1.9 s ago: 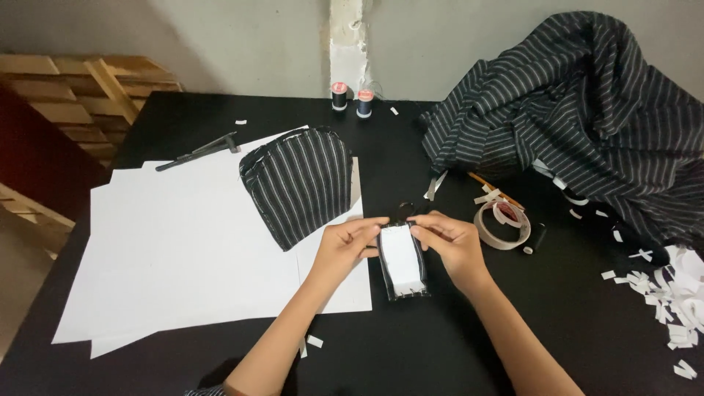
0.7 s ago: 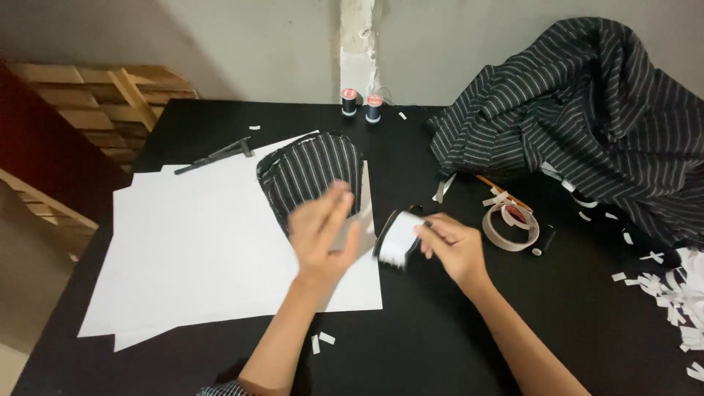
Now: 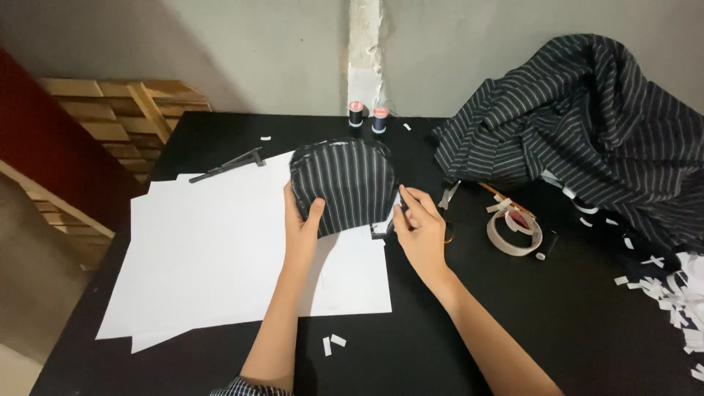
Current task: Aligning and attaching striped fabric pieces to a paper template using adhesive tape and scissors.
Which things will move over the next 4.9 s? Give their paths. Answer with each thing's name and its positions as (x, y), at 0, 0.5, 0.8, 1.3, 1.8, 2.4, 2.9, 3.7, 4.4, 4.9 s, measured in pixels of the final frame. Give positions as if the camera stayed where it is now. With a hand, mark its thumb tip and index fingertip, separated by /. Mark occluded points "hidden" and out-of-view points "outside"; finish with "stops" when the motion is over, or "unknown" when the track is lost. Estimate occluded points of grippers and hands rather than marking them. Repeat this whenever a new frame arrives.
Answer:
small white paper piece edged with striped fabric: (387, 222) (387, 225) (389, 222) (391, 216) (393, 219) (391, 218) (391, 220) (393, 218) (402, 225) (435, 254)
large rounded striped fabric panel: (342, 187) (342, 193) (341, 194) (338, 194) (342, 196) (340, 196) (341, 196) (344, 193) (305, 180) (305, 179)
left hand: (322, 194)/(302, 171) (321, 193)/(298, 170) (319, 194)/(296, 171) (317, 194)/(297, 172) (320, 195)/(299, 173) (318, 195)/(297, 173) (320, 195)/(299, 172) (320, 191)/(298, 172) (290, 220)/(265, 180) (272, 214)/(232, 188)
right hand: (399, 207)/(402, 186) (386, 234)/(397, 194) (386, 233)/(397, 196) (385, 239)/(393, 195) (383, 243)/(393, 194) (382, 249)/(392, 200) (384, 247)/(390, 201) (382, 243)/(391, 199) (400, 249)/(403, 227) (564, 230)/(572, 246)

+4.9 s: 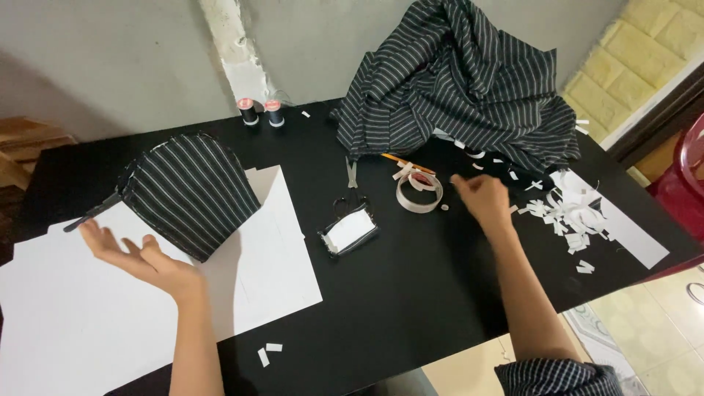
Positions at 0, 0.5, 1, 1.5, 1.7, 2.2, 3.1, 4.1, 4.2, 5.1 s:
black thread spool with white ends: (447, 197) (423, 156) (317, 218) (360, 185) (410, 162) (346, 200) (361, 183) (350, 212) (346, 214) (389, 170)
left hand: (150, 241)/(86, 226) (209, 236)/(143, 228) (296, 219)/(290, 204) (301, 234)/(303, 241) (283, 239)/(281, 251) (313, 227)/(310, 218) (242, 214)/(247, 218) (167, 280)/(129, 249) (287, 231)/(272, 207) (302, 208)/(307, 210)
right hand: (454, 178)/(466, 189) (431, 151)/(419, 158) (323, 204)/(308, 204) (373, 168)/(362, 179) (427, 147)/(413, 161) (361, 176)/(353, 192) (378, 165)/(366, 180) (361, 182)/(353, 200) (357, 186)/(350, 202) (411, 153)/(400, 175)

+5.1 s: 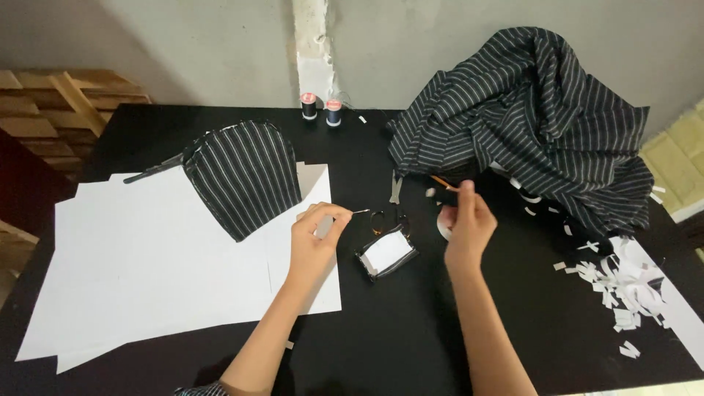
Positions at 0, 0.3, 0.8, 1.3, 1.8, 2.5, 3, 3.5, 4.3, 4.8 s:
black thread spool with white ends: (443, 196) (413, 206) (392, 200) (385, 207) (376, 213) (365, 223) (424, 195) (494, 209) (420, 177) (466, 226)
thin sewing needle: (361, 211) (357, 207) (350, 201) hidden hidden hidden hidden hidden hidden hidden
left hand: (348, 214)/(353, 217) (338, 210)/(341, 226) (335, 206)/(338, 208) (347, 219)/(345, 221) (361, 225)/(363, 222) (326, 208)/(332, 215) (339, 211)/(344, 221) (300, 198)/(302, 210) (368, 254)/(368, 258) (378, 255)/(380, 259)
right hand: (470, 184)/(452, 203) (437, 188)/(417, 199) (392, 209)/(398, 190) (382, 215)/(390, 199) (375, 219)/(378, 207) (367, 232)/(366, 211) (417, 202)/(422, 187) (504, 189)/(509, 178) (414, 162)/(408, 147) (469, 203)/(477, 198)

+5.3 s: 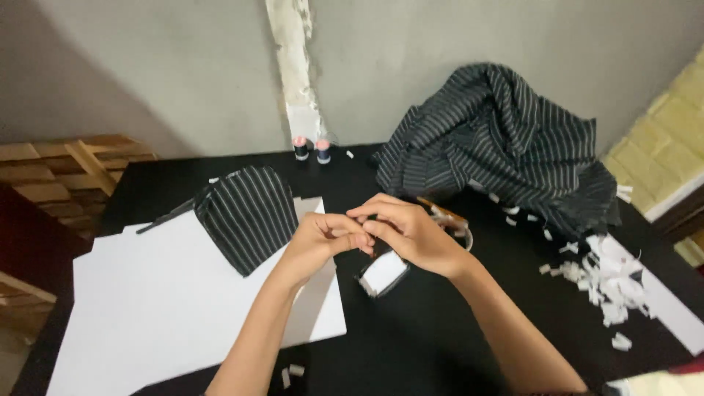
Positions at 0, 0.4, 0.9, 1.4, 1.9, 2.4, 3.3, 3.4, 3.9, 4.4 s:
thin sewing needle: hidden hidden hidden hidden hidden (341, 162) hidden hidden hidden (362, 172)
left hand: (373, 240)/(375, 239) (359, 197)/(359, 202) (353, 178)/(353, 175) (355, 180)/(359, 182) (355, 182)/(357, 183) (346, 172)/(346, 166) (393, 198)/(388, 199) (395, 198)/(392, 199) (362, 179)/(363, 174) (365, 182)/(365, 173)
right hand: (370, 222)/(350, 218) (377, 177)/(367, 176) (386, 168)/(389, 156) (380, 171)/(375, 145) (380, 177)/(380, 182) (408, 157)/(402, 157) (393, 160)/(377, 157) (399, 158)/(379, 153) (406, 154)/(396, 162) (372, 173)/(376, 176)

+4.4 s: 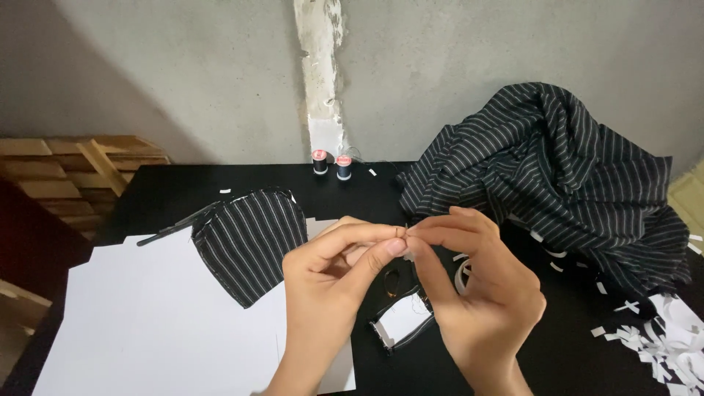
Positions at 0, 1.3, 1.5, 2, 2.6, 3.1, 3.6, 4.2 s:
left hand: (401, 244)/(401, 233) (399, 240)/(404, 236) (393, 237)/(404, 231) (387, 235)/(403, 237) (398, 238)/(401, 230) stops
right hand: (411, 236)/(418, 242) (412, 232)/(417, 243) (410, 231)/(413, 239) (432, 212)/(414, 225) (409, 230)/(410, 234) (413, 235)/(416, 242) (413, 235)/(416, 243) (426, 235)/(425, 238)

